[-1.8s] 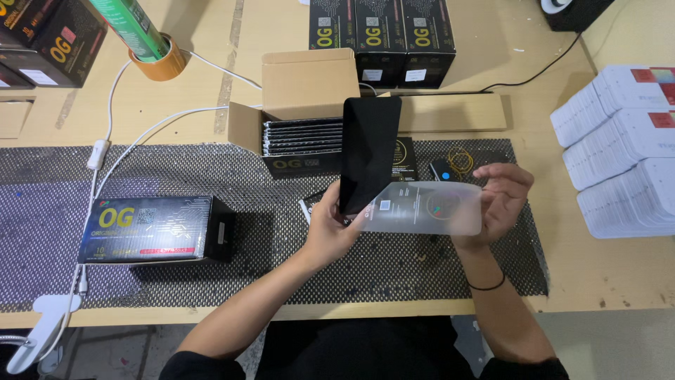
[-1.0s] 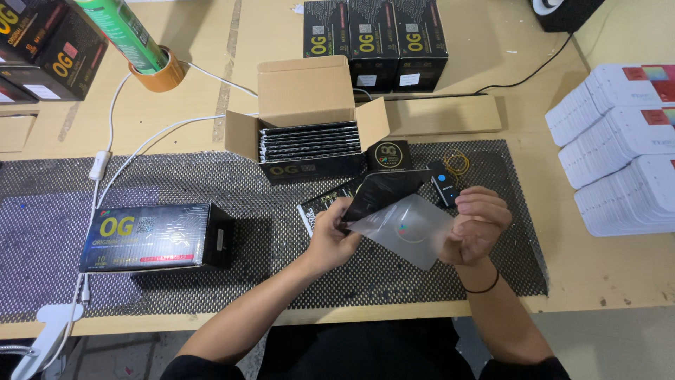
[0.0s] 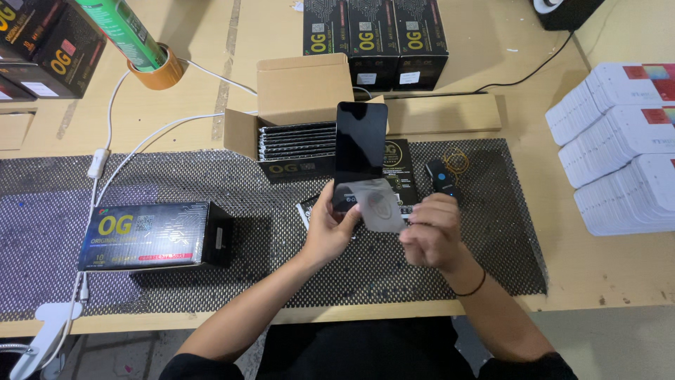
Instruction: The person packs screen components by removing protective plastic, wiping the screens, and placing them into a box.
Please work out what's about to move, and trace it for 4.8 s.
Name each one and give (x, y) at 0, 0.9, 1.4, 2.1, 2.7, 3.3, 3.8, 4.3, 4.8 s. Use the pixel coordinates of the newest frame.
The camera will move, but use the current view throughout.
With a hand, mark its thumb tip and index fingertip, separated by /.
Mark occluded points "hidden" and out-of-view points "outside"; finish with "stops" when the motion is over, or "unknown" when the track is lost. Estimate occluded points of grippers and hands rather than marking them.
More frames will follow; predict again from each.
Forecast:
phone screen with orange flex cable: (360, 156) (369, 159) (381, 168) (383, 164) (332, 137) (391, 167) (404, 178) (404, 218) (407, 208)
left hand: (364, 205)/(355, 176) (352, 235)/(366, 181) (369, 218)/(363, 182) (356, 204)/(366, 180) (326, 187)/(324, 157) (362, 211)/(372, 180) (367, 214)/(384, 189) (366, 211)/(391, 216) (380, 229)/(391, 225)
right hand: (400, 238)/(406, 235) (331, 305)/(332, 301) (362, 296)/(367, 293) (444, 186)/(444, 195) (389, 210)/(382, 206) (399, 191)/(390, 170) (455, 172)/(462, 145) (421, 216)/(439, 212) (406, 187)/(408, 194)

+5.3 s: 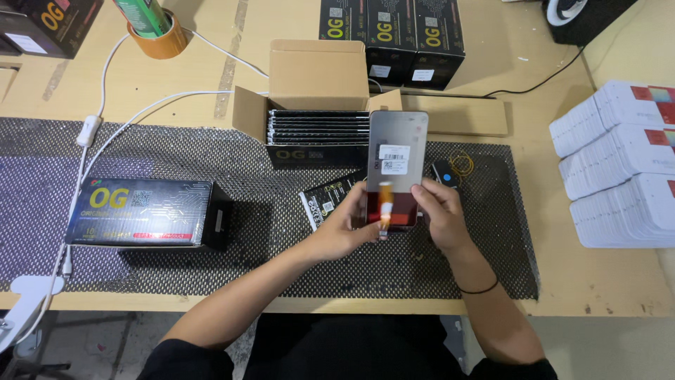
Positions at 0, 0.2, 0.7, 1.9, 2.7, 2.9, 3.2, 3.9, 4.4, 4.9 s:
phone screen with orange flex cable: (395, 169) (410, 158) (417, 150) (385, 163) (428, 144) (441, 134) (448, 130) (412, 146) (406, 148) (388, 165)
left hand: (388, 225)/(389, 191) (391, 223)/(396, 213) (388, 217)/(393, 215) (403, 226)/(395, 212) (396, 221)/(400, 211) (401, 232)/(407, 217) (404, 247)/(406, 211) (400, 248)/(405, 237) (391, 239)/(398, 226) (394, 223)/(407, 216)
right hand: (414, 183)/(410, 202) (429, 179)/(421, 186) (417, 180)/(410, 164) (390, 196)/(385, 176) (424, 180)/(425, 159) (435, 172)/(438, 153) (440, 163)/(444, 145) (414, 175)/(413, 157) (408, 178)/(407, 161) (403, 186)/(391, 169)

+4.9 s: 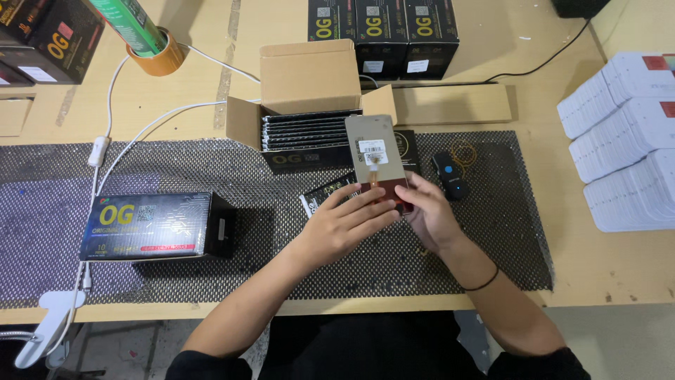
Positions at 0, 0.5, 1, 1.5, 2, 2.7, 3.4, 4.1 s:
phone screen with orange flex cable: (379, 164) (373, 200) (372, 194) (377, 176) (383, 175) (356, 158) (336, 148) (332, 144)
small black barcode scanner: (450, 175) (450, 175) (450, 175) (450, 175) (450, 175) (452, 173) (479, 148) (427, 196)
left hand: (387, 223)/(399, 214) (381, 231)/(384, 226) (379, 229)/(383, 225) (338, 197)/(328, 158) (373, 204)/(380, 186) (354, 189)/(356, 169) (335, 180)/(337, 158) (324, 180)/(324, 160)
right hand: (396, 183)/(385, 167) (389, 206)/(370, 207) (394, 203)/(372, 199) (391, 207)/(381, 200) (393, 196)/(389, 190) (441, 176)/(461, 152) (476, 146)/(483, 124) (416, 197)/(420, 187)

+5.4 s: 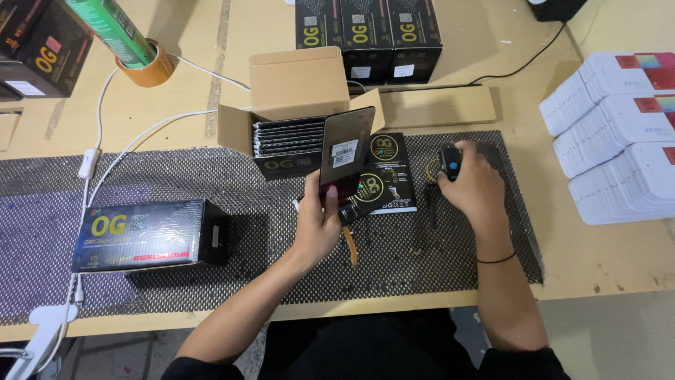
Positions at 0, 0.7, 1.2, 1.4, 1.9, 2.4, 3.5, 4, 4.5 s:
phone screen with orange flex cable: (344, 158) (387, 185) (430, 164) (443, 152) (439, 146) (414, 158) (358, 160) hidden hidden
black OG packaging sleeve: (356, 196) (356, 196) (347, 195) (350, 203) (349, 200) (345, 199) (352, 161) hidden hidden
left hand: (334, 187)/(338, 166) (365, 210)/(375, 193) (351, 191)/(343, 169) (376, 230)/(352, 176) (373, 225)/(356, 168) (372, 220)/(346, 161) (319, 166)/(323, 155) (300, 123)/(316, 108) (308, 114)/(310, 113)
right hand: (443, 176)/(459, 149) (410, 183)/(418, 139) (456, 159)/(481, 129) (469, 156)/(503, 129) (464, 156)/(504, 132) (441, 163)/(474, 134) (423, 175)/(433, 145) (424, 176)/(425, 154) (402, 179)/(401, 167)

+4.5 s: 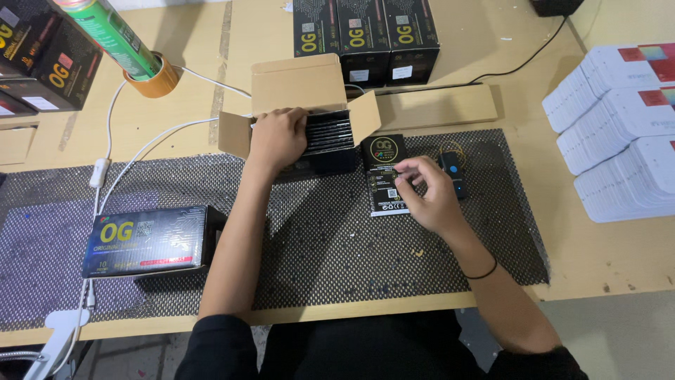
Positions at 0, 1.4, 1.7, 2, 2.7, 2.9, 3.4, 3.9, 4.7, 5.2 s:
black OG packaging sleeve: (386, 174) (386, 174) (386, 174) (385, 174) (401, 156) (432, 128) (370, 190) (354, 197) (362, 197) (352, 210)
phone screen with orange flex cable: hidden hidden hidden hidden hidden hidden hidden (404, 183) (409, 173) (471, 160)
left hand: (304, 120)/(306, 119) (301, 126)/(295, 117) (311, 135)/(304, 127) (306, 127)/(300, 129) (303, 120)/(303, 118) (343, 157)/(342, 149) (377, 248)/(353, 159) (351, 232)/(359, 165) (363, 233)/(362, 169) (358, 255)/(364, 186)
right hand: (397, 181)/(396, 170) (389, 194)/(405, 167) (388, 195)/(404, 167) (391, 188)/(413, 172) (406, 171)/(421, 144) (433, 154)/(448, 133) (362, 232)/(355, 200) (413, 170)/(397, 173) (445, 144)/(437, 159) (526, 133)/(518, 134)

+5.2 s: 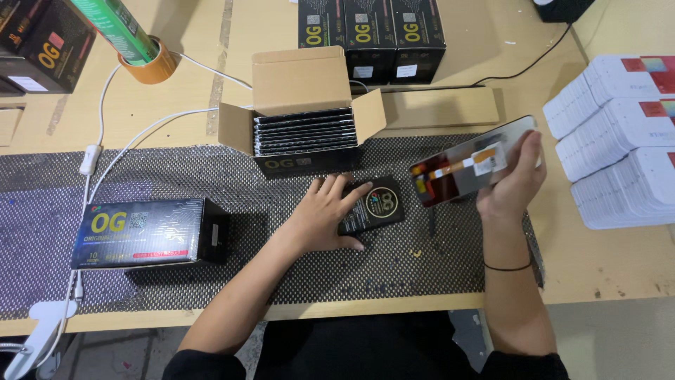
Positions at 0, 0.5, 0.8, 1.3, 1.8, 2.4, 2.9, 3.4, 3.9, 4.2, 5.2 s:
black OG packaging sleeve: (359, 209) (322, 208) stops
phone screen with orange flex cable: (475, 161) (402, 212) (394, 199) (370, 169) (384, 148) (386, 147) (386, 147) (379, 151) (376, 154) (396, 142) (436, 121)
left hand: (359, 254)/(368, 184) (379, 231)/(385, 218) (379, 219)/(383, 219) (378, 208)/(376, 185) (380, 213)/(383, 207) (360, 204)/(381, 216) (375, 210)/(387, 223) (386, 215)/(382, 205) (391, 215)/(380, 208) (365, 203)/(381, 214) (395, 243)/(399, 217)
right hand: (533, 137)/(523, 138) (423, 180)/(416, 195) (431, 172)/(417, 188) (388, 202)/(381, 188) (390, 192)/(387, 167) (393, 190)/(390, 164) (391, 190)/(388, 162) (379, 194)/(380, 165) (376, 196)/(376, 168) (394, 189)/(396, 162) (433, 163)/(440, 137)

